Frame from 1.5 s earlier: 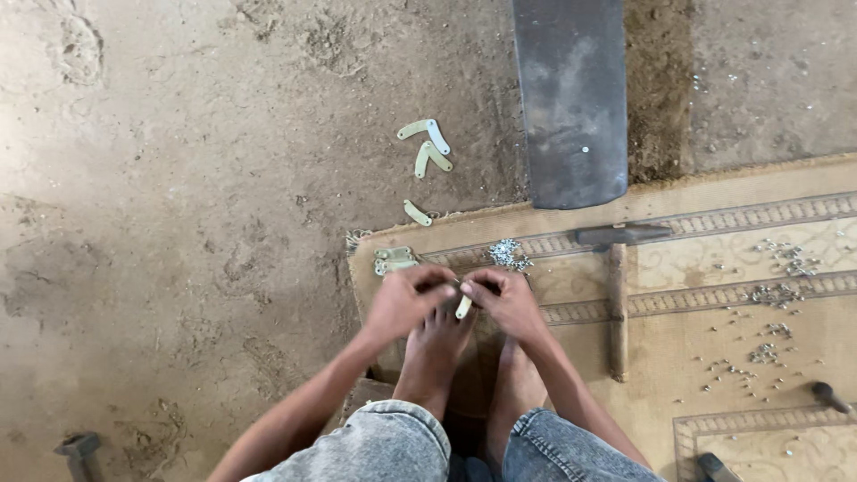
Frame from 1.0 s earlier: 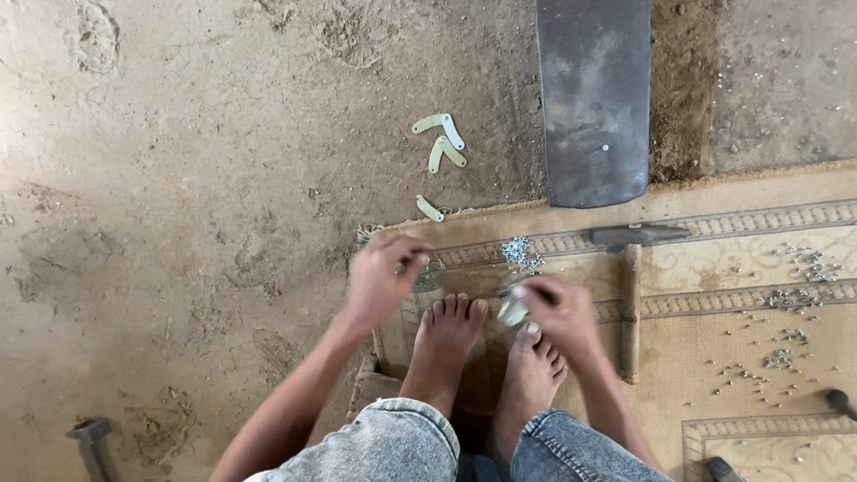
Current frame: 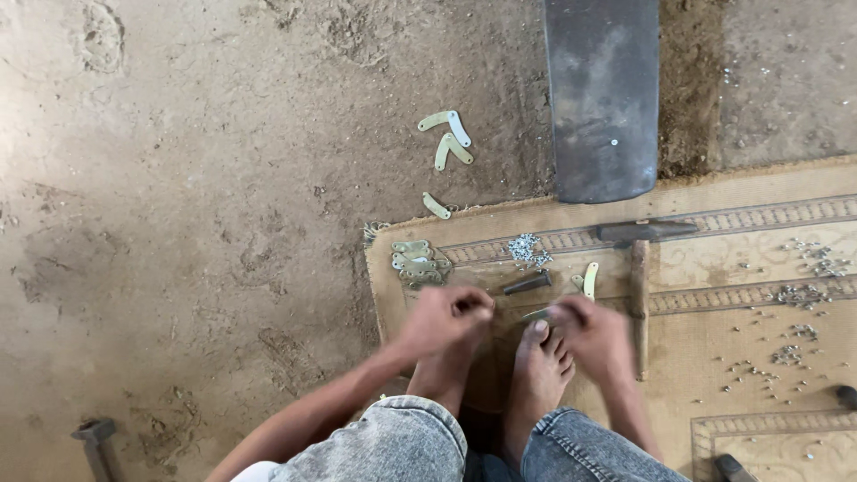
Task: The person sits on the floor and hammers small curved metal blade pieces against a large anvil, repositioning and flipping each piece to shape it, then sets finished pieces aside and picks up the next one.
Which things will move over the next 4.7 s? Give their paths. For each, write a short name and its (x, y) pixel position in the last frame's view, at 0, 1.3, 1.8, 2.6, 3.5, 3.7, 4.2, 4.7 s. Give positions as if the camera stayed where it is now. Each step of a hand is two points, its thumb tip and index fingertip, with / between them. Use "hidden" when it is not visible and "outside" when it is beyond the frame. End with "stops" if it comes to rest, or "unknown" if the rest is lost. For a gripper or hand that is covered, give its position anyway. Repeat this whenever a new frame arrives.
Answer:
left hand: (482, 313)/(485, 304) (413, 298)/(415, 288) (428, 290)/(432, 284) (460, 307)/(456, 300) (430, 247)/(434, 239) (468, 308)/(467, 296) (392, 274)/(395, 253) (371, 267)/(378, 259)
right hand: (554, 311)/(556, 301) (486, 280)/(481, 272) (579, 317)/(580, 311) (488, 328)/(489, 309) (537, 291)/(541, 280) (493, 308)/(488, 296) (463, 303)/(461, 291) (441, 294)/(446, 282)

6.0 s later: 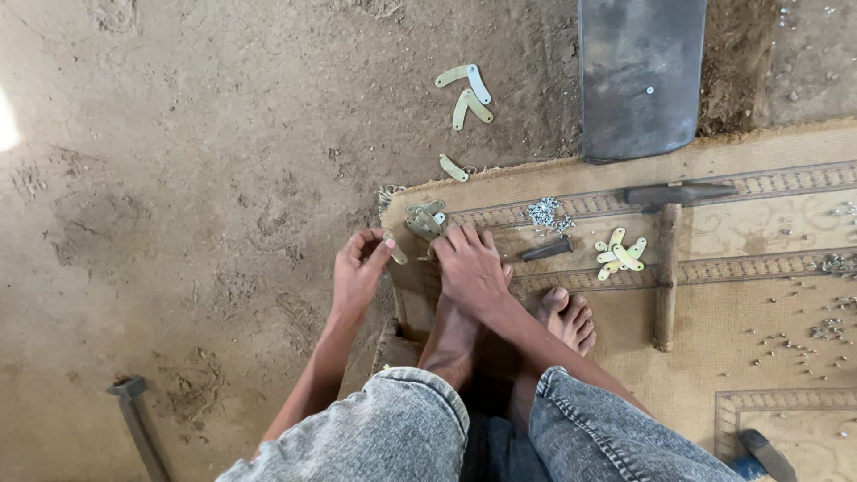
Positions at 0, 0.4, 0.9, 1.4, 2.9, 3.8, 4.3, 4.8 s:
curved brass blade piece: hidden hidden hidden hidden (382, 184) (380, 195) (594, 116) (626, 106)
curved brass blade piece: hidden hidden hidden hidden hidden (668, 265) (637, 258) (666, 170)
left hand: (392, 238)/(390, 231) (482, 282)/(478, 275) (419, 244)/(421, 229) (426, 247)/(447, 246) (441, 263)/(441, 254) (378, 197)/(380, 184) (588, 110)/(585, 111) (601, 117)/(595, 112)
right hand: (445, 261)/(439, 250) (495, 292)/(494, 272) (625, 272)/(638, 271) (587, 264)/(599, 251) (460, 273)/(462, 251) (656, 280)/(667, 268) (633, 256)/(634, 244) (653, 188)/(674, 162)

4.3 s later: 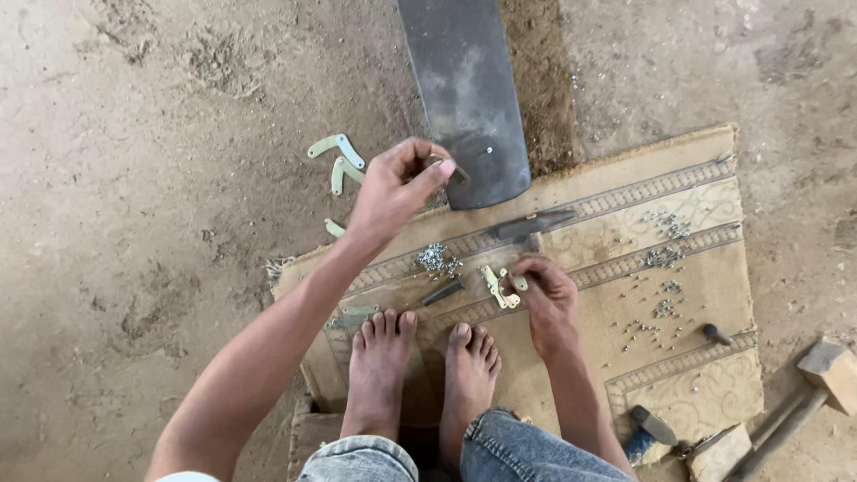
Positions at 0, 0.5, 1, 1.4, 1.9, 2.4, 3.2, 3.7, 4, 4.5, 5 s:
wooden-handled hammer: (536, 246) (536, 246) (536, 246) (536, 246) (536, 246) (541, 269) (593, 272) (638, 247) (598, 240) (544, 199) (545, 214)
dark steel punch: (442, 291) (442, 291) (442, 291) (442, 291) (451, 299) (495, 124) (484, 123) (434, 173) hidden hidden hidden
curved brass blade piece: (455, 170) (479, 159) (476, 164) (472, 160) (472, 160) (472, 160) (472, 160) (469, 161) (467, 168) stops
curved brass blade piece: (520, 283) (522, 207) (512, 206) (495, 173) (492, 173) (492, 173) (492, 173) (492, 171) (492, 177) stops
left hand: (449, 166)/(449, 165) (462, 169)/(458, 164) (459, 176)/(453, 169) (464, 183)/(442, 161) (444, 313)/(444, 291) (492, 141)/(501, 114) (487, 130)/(494, 126) (510, 192)/(420, 145) (507, 200)/(430, 153) stops
right hand: (518, 279)/(516, 269) (518, 221)/(528, 197) (517, 210)/(517, 198) (502, 174)/(501, 165) (529, 199)/(527, 194) (549, 318)/(546, 322) (571, 326)/(584, 324) (603, 315)/(613, 306) (572, 296)/(572, 289) (607, 277)/(631, 261) (548, 297)/(558, 290)

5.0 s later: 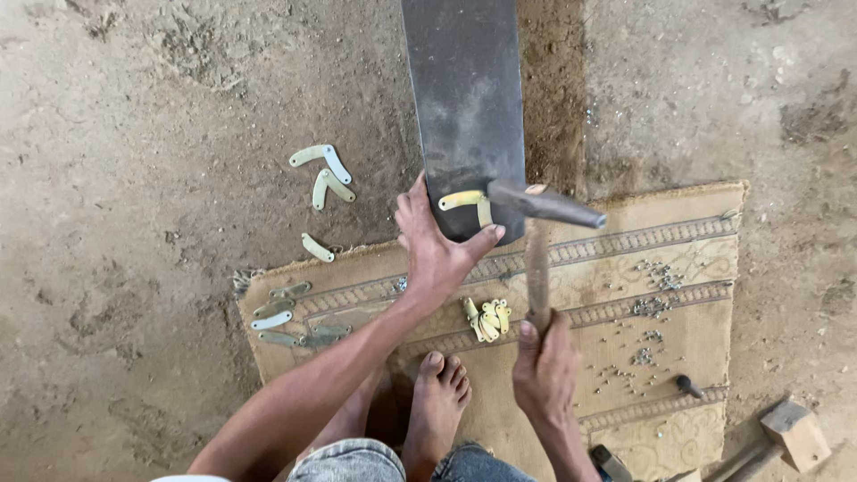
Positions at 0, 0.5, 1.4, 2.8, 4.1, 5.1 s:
wooden-handled hammer: (537, 248) (549, 206) (531, 248) (535, 269) stops
dark steel punch: hidden hidden hidden hidden (306, 281) (411, 207)
curved brass blade piece: hidden hidden hidden hidden (340, 267) (462, 198)
left hand: (501, 235)/(424, 171) (500, 230)/(423, 168) (497, 232)/(428, 167) (314, 246)/(323, 235) (343, 283)/(333, 247) (452, 213)/(445, 195)
right hand: (528, 330)/(539, 322) (598, 293)/(623, 296) (573, 308)/(596, 296) (484, 324)/(491, 315) (445, 287)/(448, 281) (520, 255)/(524, 234)

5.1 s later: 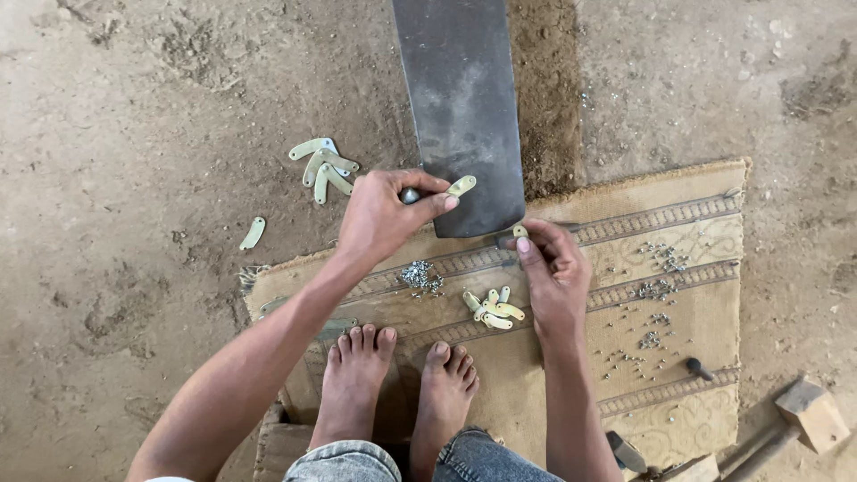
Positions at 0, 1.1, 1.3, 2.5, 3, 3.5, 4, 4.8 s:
wooden-handled hammer: (536, 241) hidden hidden (738, 260) (597, 244) (701, 326) (538, 231) (537, 229)
dark steel punch: (410, 197) (379, 113) (405, 105) (500, 165) (502, 156) (424, 169) hidden hidden
curved brass blade piece: (520, 234) (484, 197) (480, 195) (478, 196) (478, 196) (479, 175) (478, 186) (479, 184)
left hand: (452, 202)/(444, 186) (366, 75)/(381, 84) (406, 101)/(412, 69) (493, 174)/(509, 148) (490, 160)/(503, 133) (493, 196)/(407, 131) (492, 205)/(433, 153) (494, 203)/(442, 146)
right hand: (521, 242)/(524, 222) (489, 183)/(492, 178) (487, 185)/(492, 183) (687, 349)/(685, 319) (563, 327)/(579, 318) (569, 333)/(574, 338) (555, 305)/(568, 294) (539, 301)/(548, 296)

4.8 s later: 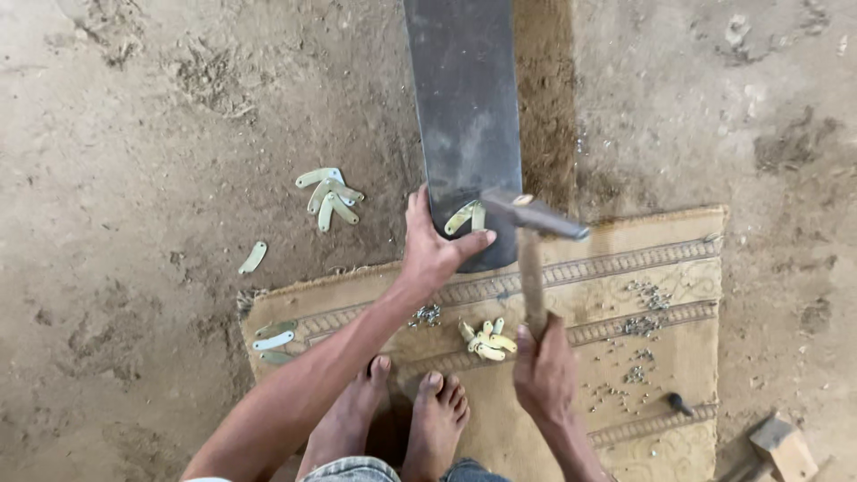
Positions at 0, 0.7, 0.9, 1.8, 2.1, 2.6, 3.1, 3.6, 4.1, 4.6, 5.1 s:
wooden-handled hammer: (529, 261) (536, 237) (549, 242) (546, 312) stops
dark steel punch: hidden hidden hidden (329, 306) (267, 293) (284, 298) (327, 298) (371, 298) (410, 211) (418, 210) (419, 211)
curved brass blade piece: hidden hidden hidden hidden hidden hidden hidden (397, 294) (461, 213) stops
curved brass blade piece: hidden hidden hidden hidden hidden hidden hidden hidden (499, 335) (492, 268) (490, 267)
left hand: (492, 236)/(443, 179) (491, 238)/(438, 181) (493, 233)/(438, 176) (359, 297)/(359, 307) (299, 279)/(303, 286) (317, 287)/(319, 291) (324, 347)/(325, 335) (393, 303)/(405, 271) (445, 221)/(435, 210) (454, 223)/(437, 213) (454, 223)/(439, 213)
right hand: (530, 332)/(537, 327) (581, 312)/(600, 303) (563, 326)/(577, 318) (432, 322)/(443, 306) (434, 313)/(437, 307) (458, 284)/(452, 281) (498, 306)/(505, 293) (488, 334)/(491, 319) (491, 324)/(497, 317) (498, 265)/(503, 252) (496, 262)/(500, 252)

